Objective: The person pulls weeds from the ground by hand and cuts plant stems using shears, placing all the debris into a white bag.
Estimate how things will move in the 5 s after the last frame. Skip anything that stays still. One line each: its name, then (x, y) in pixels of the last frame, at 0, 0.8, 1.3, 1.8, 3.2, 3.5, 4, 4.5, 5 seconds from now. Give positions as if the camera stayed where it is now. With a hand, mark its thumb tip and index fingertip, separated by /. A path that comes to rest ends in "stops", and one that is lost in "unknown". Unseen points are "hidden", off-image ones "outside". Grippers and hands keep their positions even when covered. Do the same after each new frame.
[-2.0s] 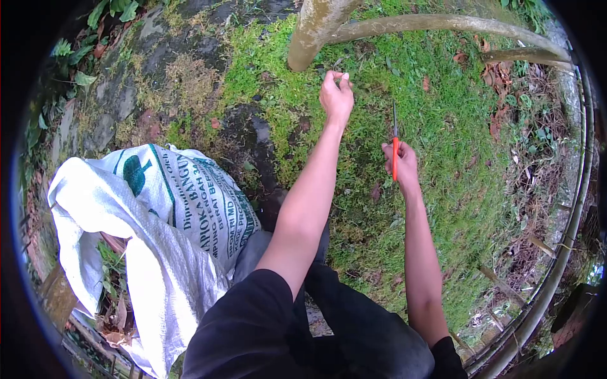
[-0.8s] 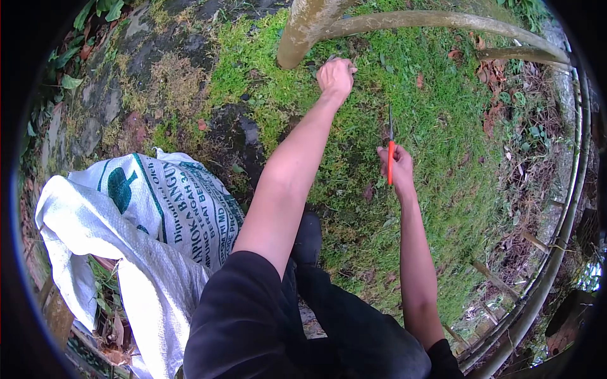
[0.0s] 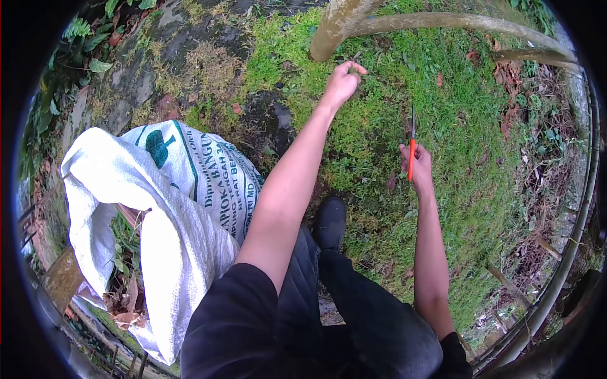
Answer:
orange-handled shears: (413, 143) (406, 138) (396, 135) (383, 131) (383, 137) (388, 137) (386, 136) (381, 132) (361, 125)
left hand: (355, 74)/(361, 73) (401, 104)/(393, 104) (367, 93)/(362, 104) (312, 99)/(308, 103) (311, 91)/(302, 91) (319, 90)/(310, 94) (312, 87)/(303, 93) (317, 85)/(313, 91) (302, 91)/(303, 90)
right hand: (400, 143)/(406, 149) (394, 140)/(399, 146) (382, 135)/(386, 143) (368, 131)/(373, 137) (369, 137)/(373, 143) (373, 138)/(377, 142) (372, 137)/(376, 142) (367, 134)/(371, 138) (347, 130)/(353, 133)

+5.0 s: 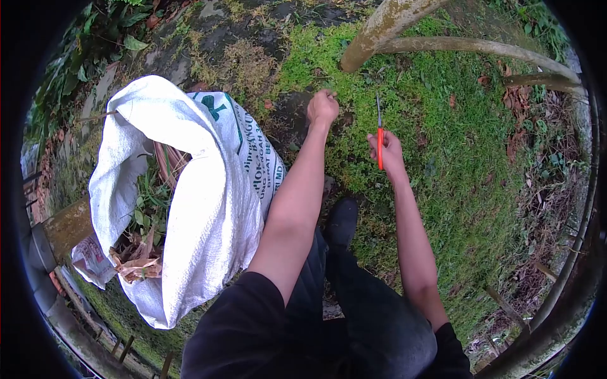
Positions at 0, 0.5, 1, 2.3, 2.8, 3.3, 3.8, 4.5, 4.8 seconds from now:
orange-handled shears: (380, 132) (384, 132) (390, 135) (390, 136) (385, 135) (380, 137) (360, 187) (241, 256) (252, 270)
handful of small green weeds: (331, 95) (329, 81) (330, 82) (344, 90) (323, 77) (344, 95) (276, 201) hidden hidden
left hand: (330, 96)/(330, 95) (338, 85)/(326, 81) (334, 81)/(331, 84) (349, 95)/(343, 91) (326, 76)/(320, 78) (347, 96)/(342, 98) (285, 218)/(284, 220) (87, 232)/(86, 194) (106, 216)/(96, 177)
right hand: (368, 134)/(373, 139) (372, 134)/(376, 138) (378, 137)/(382, 142) (378, 138)/(382, 142) (372, 138)/(376, 142) (364, 138)/(369, 144) (341, 191)/(348, 196) (191, 256)/(245, 274) (215, 279)/(243, 283)

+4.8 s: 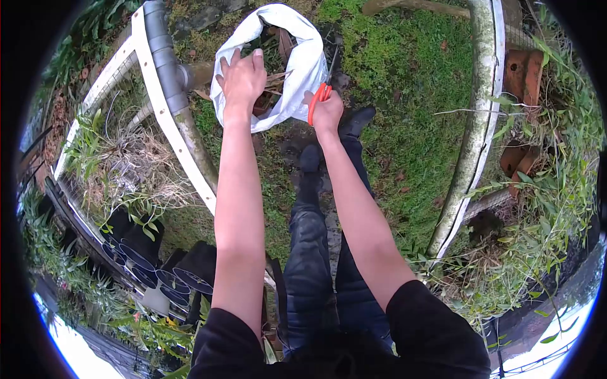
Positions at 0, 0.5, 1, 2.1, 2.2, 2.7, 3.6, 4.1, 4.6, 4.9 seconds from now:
orange-handled shears: (324, 88) (333, 69) (328, 73) (367, 226) (364, 234) (362, 254) (349, 262) (349, 260) (330, 263) (336, 256)
white woven sack with green print: (275, 68) (270, 78) (269, 83) (321, 206) (322, 211) (324, 225) (311, 242) (315, 243) (303, 240) (307, 234)
left hand: (259, 55)/(247, 41) (253, 95)/(240, 95) (236, 114)/(234, 115) (299, 243)/(298, 243) (300, 247)/(299, 246) (301, 264)/(302, 266) (296, 274)/(295, 271) (299, 281)/(296, 276) (296, 281)/(287, 275) (293, 274)/(286, 268)
right hand: (305, 93)/(317, 97) (306, 73)/(327, 81) (318, 84)/(328, 82) (356, 229)/(363, 230) (355, 237)/(361, 236) (354, 259)/(360, 256) (341, 268)/(346, 266) (342, 264)/(346, 262) (321, 268)/(328, 268) (329, 261)/(333, 260)

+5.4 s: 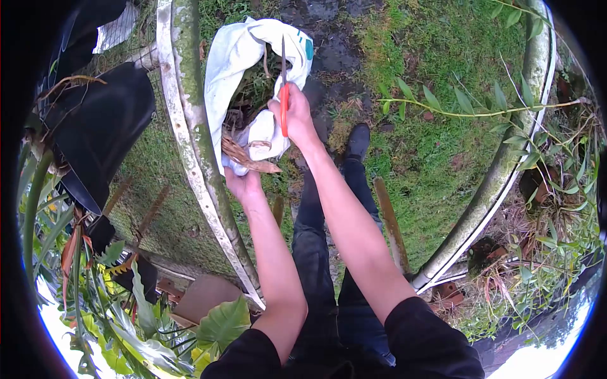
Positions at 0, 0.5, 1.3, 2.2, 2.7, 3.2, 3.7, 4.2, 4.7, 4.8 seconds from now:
orange-handled shears: (285, 87) (309, 127) (290, 122) (303, 74) (269, 17) (311, 26) (347, 40) (366, 56) (377, 73) (375, 72)
white woven sack with green print: (254, 93) (258, 98) (240, 116) (251, 94) (225, 48) (239, 57) (210, 51) (206, 44) stops
left hand: (221, 163)/(224, 148) (208, 139)/(211, 126) (248, 163)/(243, 164) (215, 126)/(210, 120) (199, 98)/(194, 94) (220, 106)/(207, 104) (196, 112)/(193, 107) (292, 78)/(285, 77) (314, 52)/(307, 46) (313, 52)/(309, 46)
right hand: (268, 106)/(276, 98) (296, 135)/(302, 132) (270, 128)/(294, 127) (294, 81)/(302, 82) (250, 28)/(255, 28) (297, 36)/(310, 36) (335, 45)/(343, 46) (358, 57)/(363, 59) (368, 74)/(374, 74) (365, 74)/(372, 74)

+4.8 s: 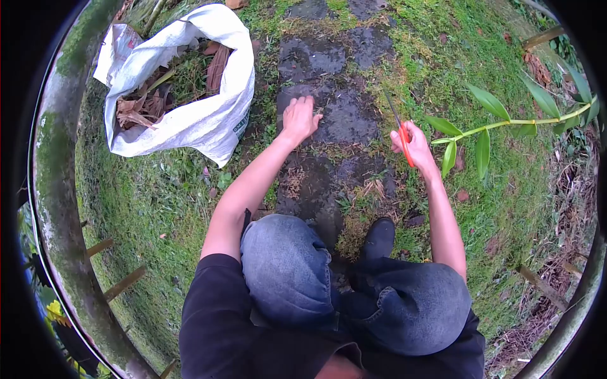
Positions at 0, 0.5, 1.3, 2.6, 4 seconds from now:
orange-handled shears: (401, 129) (384, 125) (378, 123) (436, 167) (437, 174)
left hand: (315, 113)/(309, 105) (314, 102)/(315, 99) (313, 93)/(310, 91) (381, 153)/(380, 141) (377, 147)/(377, 144)
right hand: (389, 131)/(397, 135) (372, 130)/(385, 132) (366, 127)/(381, 130) (425, 165)/(432, 171) (428, 172)/(431, 177)

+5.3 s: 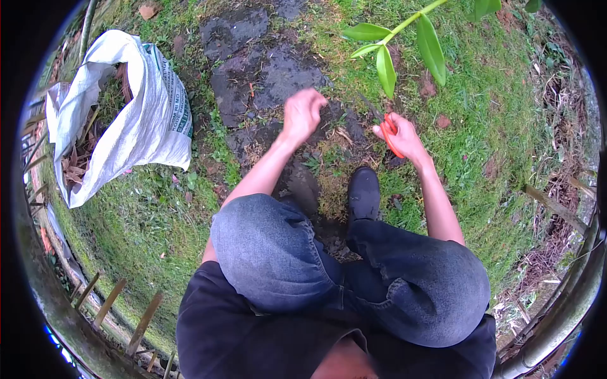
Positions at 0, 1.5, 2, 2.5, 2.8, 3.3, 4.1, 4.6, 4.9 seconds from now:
orange-handled shears: (383, 124) (347, 87) (432, 128) (457, 174) (459, 193) (450, 170) (446, 182) (412, 221) (408, 224)
long thin plant stem: hidden hidden hidden (478, 139) (481, 153) (475, 136) (409, 114) (389, 99) (381, 92)
left hand: (320, 99)/(321, 100) (85, 99)/(81, 102) (212, 6)/outside (397, 195)/(404, 185) (395, 195)/(398, 189) (398, 196)/(407, 186) (392, 195)/(398, 184) (393, 187)/(390, 180) (399, 183)/(397, 180)
right hand: (373, 129)/(389, 131) (332, 94)/(352, 92) (419, 128)/(431, 134) (447, 171)/(451, 180) (450, 187)/(454, 196) (441, 166)/(443, 174) (441, 178)/(439, 184) (407, 219)/(414, 233) (403, 226)/(411, 237)

